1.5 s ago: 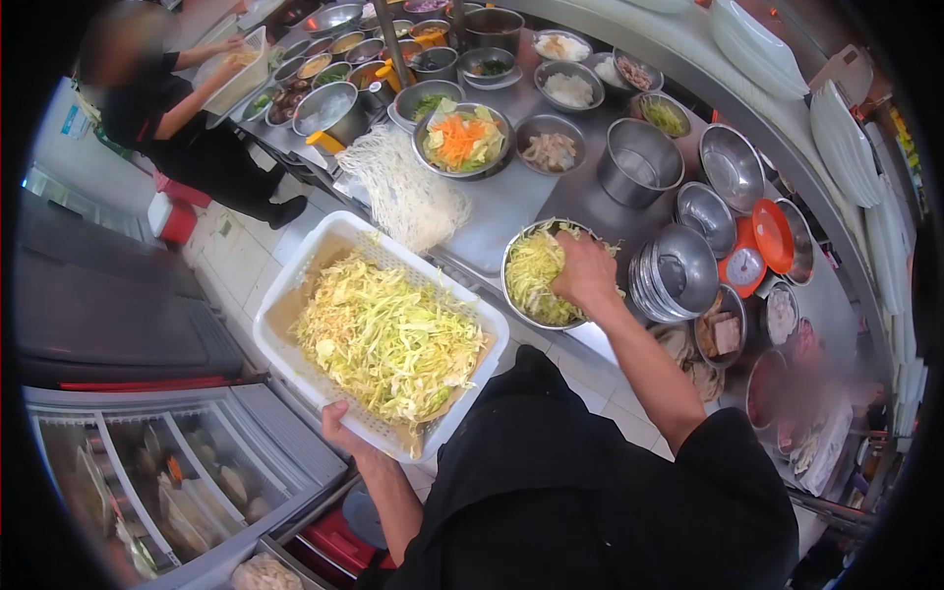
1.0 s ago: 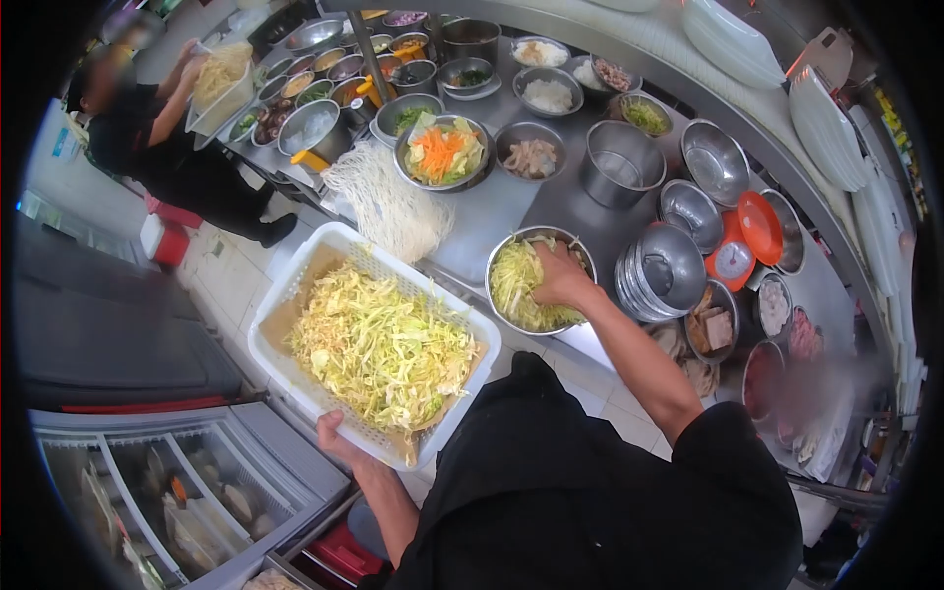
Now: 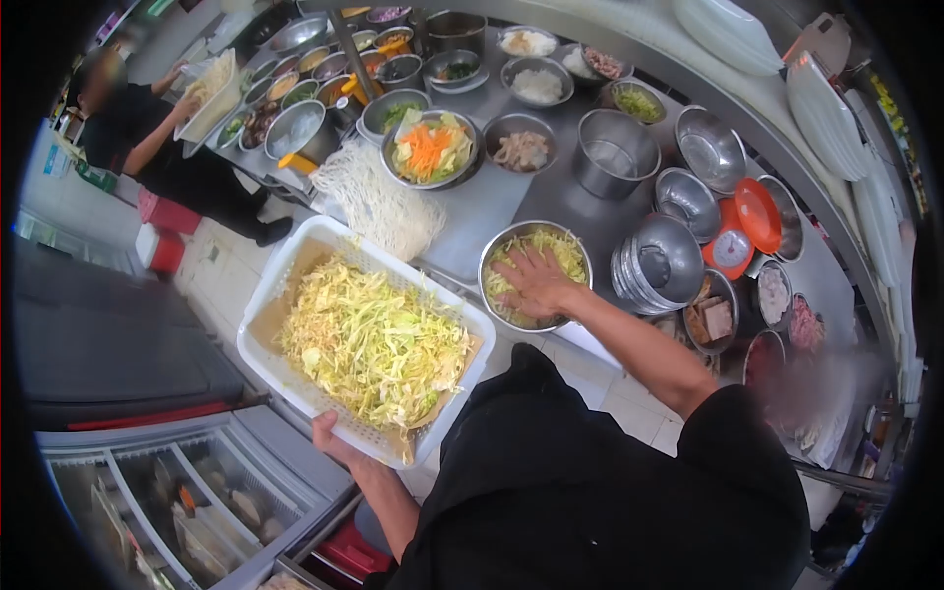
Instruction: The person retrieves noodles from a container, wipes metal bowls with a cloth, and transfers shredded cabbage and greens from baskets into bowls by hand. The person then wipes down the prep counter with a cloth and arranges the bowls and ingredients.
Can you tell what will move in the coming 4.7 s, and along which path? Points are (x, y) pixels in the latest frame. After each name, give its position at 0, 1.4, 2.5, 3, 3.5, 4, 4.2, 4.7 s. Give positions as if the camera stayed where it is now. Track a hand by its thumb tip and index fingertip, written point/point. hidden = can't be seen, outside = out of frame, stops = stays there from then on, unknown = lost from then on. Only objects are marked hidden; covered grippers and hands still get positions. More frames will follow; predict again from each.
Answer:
white plastic basket lined with brown paper: (366, 339) (364, 336) (346, 345) (354, 348) (341, 349) (359, 347) stops
handful of shredded cabbage: hidden hidden hidden (370, 351) (326, 340) (450, 199) (509, 251) (522, 274)
right hand: (503, 287)/(499, 256) (525, 273)/(524, 262) (410, 398)/(356, 346) (407, 368)/(370, 358) (371, 343)/(328, 318) (463, 224)/(458, 173) (533, 268)/(525, 232) (527, 289)/(521, 248)

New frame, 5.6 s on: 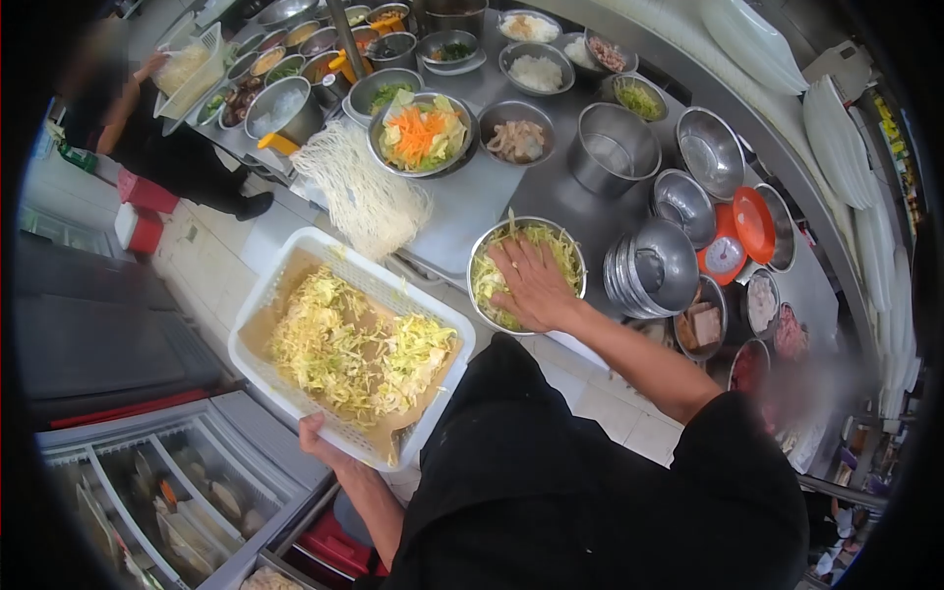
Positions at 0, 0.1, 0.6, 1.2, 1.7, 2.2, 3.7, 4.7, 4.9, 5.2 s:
white plastic basket lined with brown paper: (351, 345) (353, 345) (349, 346) (335, 347) (322, 361) (318, 365) (313, 355) (328, 344) stops
handful of shredded cabbage: hidden hidden hidden hidden hidden hidden (348, 379) (365, 234) (490, 223) (517, 270)
left hand: (319, 414)/(320, 372) (319, 412)/(319, 370) (318, 417)/(316, 372) (316, 435)/(310, 387) (310, 444)/(303, 389) (313, 447)/(299, 393) (316, 430)/(300, 385) (311, 420)/(304, 372) stops
right hand: (495, 291)/(496, 244) (495, 293)/(495, 244) (512, 284)/(508, 253) (530, 265)/(528, 252) (365, 321)/(356, 303) (291, 371)/(269, 329) (376, 401)/(317, 361) (372, 289)/(346, 236) (488, 253)/(480, 211) (531, 288)/(513, 250)

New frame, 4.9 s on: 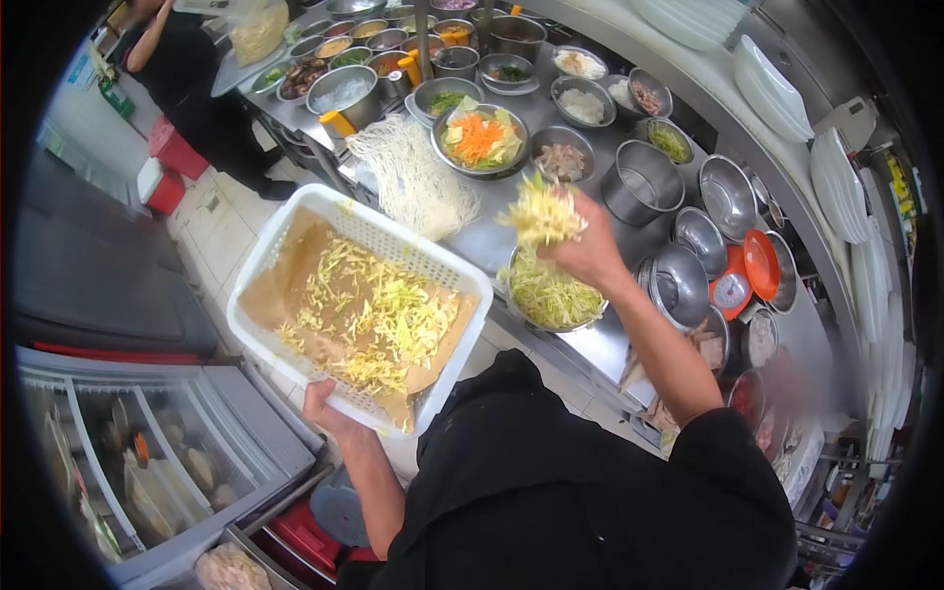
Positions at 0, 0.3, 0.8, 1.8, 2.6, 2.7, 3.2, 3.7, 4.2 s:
white plastic basket lined with brown paper: (360, 307) (360, 309) (352, 313) (355, 296) (397, 280) (392, 280) (391, 284) (359, 296) (367, 286)
handful of shredded cabbage: (541, 214) (547, 273) hidden hidden hidden hidden hidden hidden hidden
handful of shredded cabbage: hidden hidden hidden hidden hidden hidden hidden (390, 330) (388, 356)
left hand: (328, 380)/(326, 339) (329, 380)/(327, 338) (325, 387)/(321, 346) (331, 378)/(321, 334) (352, 359)/(346, 318) (348, 360)/(343, 326) (352, 362)/(350, 328) (334, 373)/(323, 319) (334, 368)/(329, 319)
right hand: (535, 240)/(534, 202) (557, 292)/(546, 254) (565, 298)/(557, 232) (546, 265)/(549, 245) (312, 290)/(302, 259) (321, 295)/(315, 276) (326, 307)/(317, 286) (427, 347)/(409, 302) (394, 381)/(382, 365)

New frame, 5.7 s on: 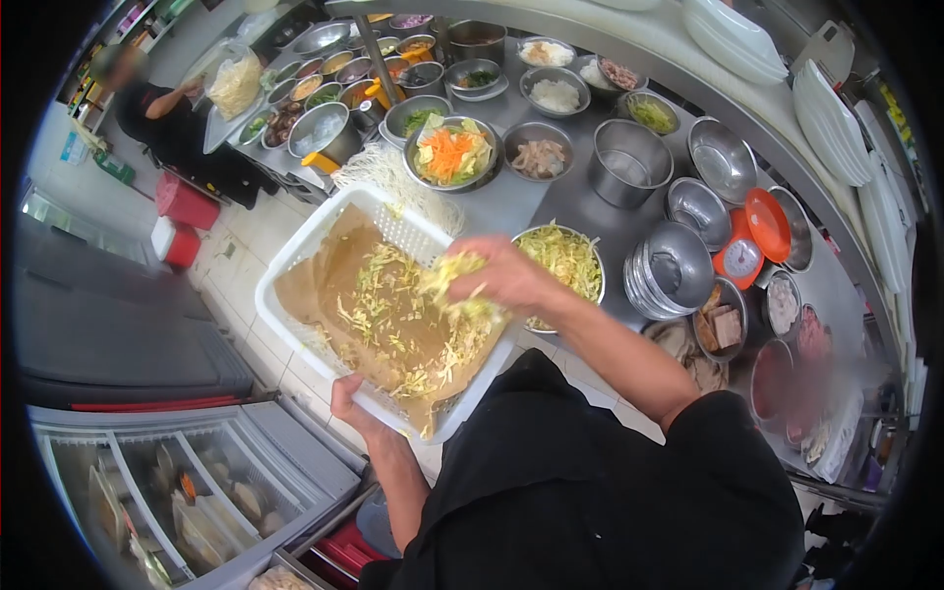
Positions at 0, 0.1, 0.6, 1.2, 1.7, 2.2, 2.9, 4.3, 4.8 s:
white plastic basket lined with brown paper: (386, 310) (389, 309) (308, 356) (258, 399) (235, 414) (216, 426) (214, 255) (155, 114) (177, 72)
handful of shredded cabbage: (460, 285) (502, 259) (536, 270) hidden hidden hidden hidden hidden hidden
left hand: (353, 374)/(352, 338) (353, 376)/(353, 339) (312, 412)/(312, 378) (278, 442)/(279, 407) unknown
right hand: (448, 290)/(438, 271) (488, 272)/(481, 251) (529, 282)/(538, 243) (568, 268)/(556, 257) (571, 282)/(557, 263) (590, 273)/(587, 272) (399, 262)/(404, 253) (233, 84)/(238, 75) (252, 67)/(257, 57)

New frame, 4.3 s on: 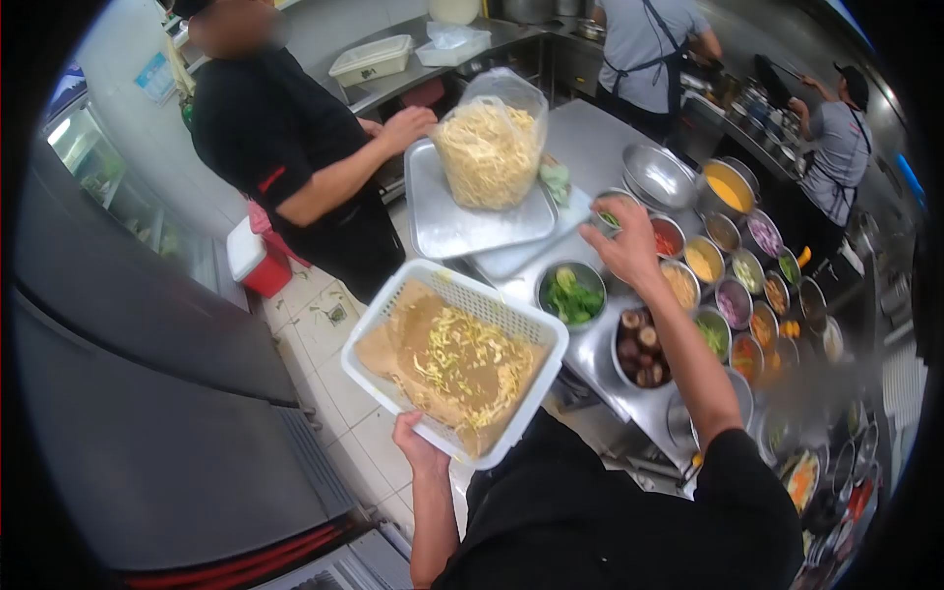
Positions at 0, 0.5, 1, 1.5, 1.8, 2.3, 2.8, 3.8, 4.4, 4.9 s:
white plastic basket lined with brown paper: (454, 361) (430, 107) (415, 59) (354, 49) (354, 49) (354, 49) (354, 49) hidden hidden hidden
clear plastic bag of yellow noodles: (490, 147) (482, 138) (475, 106) (479, 18) (557, 19) hidden outside outside outside outside
left hand: (414, 410)/(419, 378) (413, 294)/(421, 280) (383, 247)/(394, 246) (380, 480)/(400, 486) (397, 482)/(411, 492) (372, 424)/(379, 434) (433, 466)/(434, 460) (566, 536)/(562, 524) (741, 582)/(726, 580) (739, 582)/(734, 578)
right hand: (589, 227)/(599, 206) (496, 100)/(500, 82) (470, 22)/(478, 36) outside unknown

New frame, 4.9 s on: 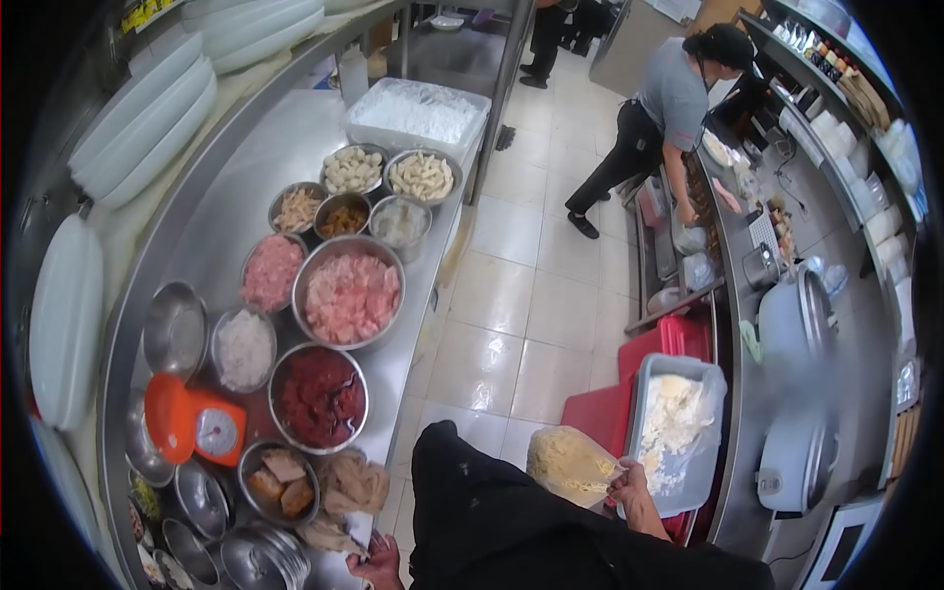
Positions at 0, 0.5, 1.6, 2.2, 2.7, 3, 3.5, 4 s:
steel pot of shredded cabbage: outside outside outside outside outside outside outside (351, 538)
clear plastic bag of yellow noodles: (572, 463) (543, 304) hidden hidden hidden hidden hidden hidden
left hand: (351, 548)/(356, 532) (358, 509)/(366, 503) (524, 471)/(520, 468) (460, 556)/(455, 548) outside outside outside (359, 540)/(357, 540)
right hand: (621, 456)/(617, 462) (540, 270)/(542, 274) (481, 249)/(486, 249) (426, 456)/(422, 452) (367, 439)/(375, 430) (355, 407)/(359, 420) (360, 406)/(362, 416) (434, 430)/(433, 427)

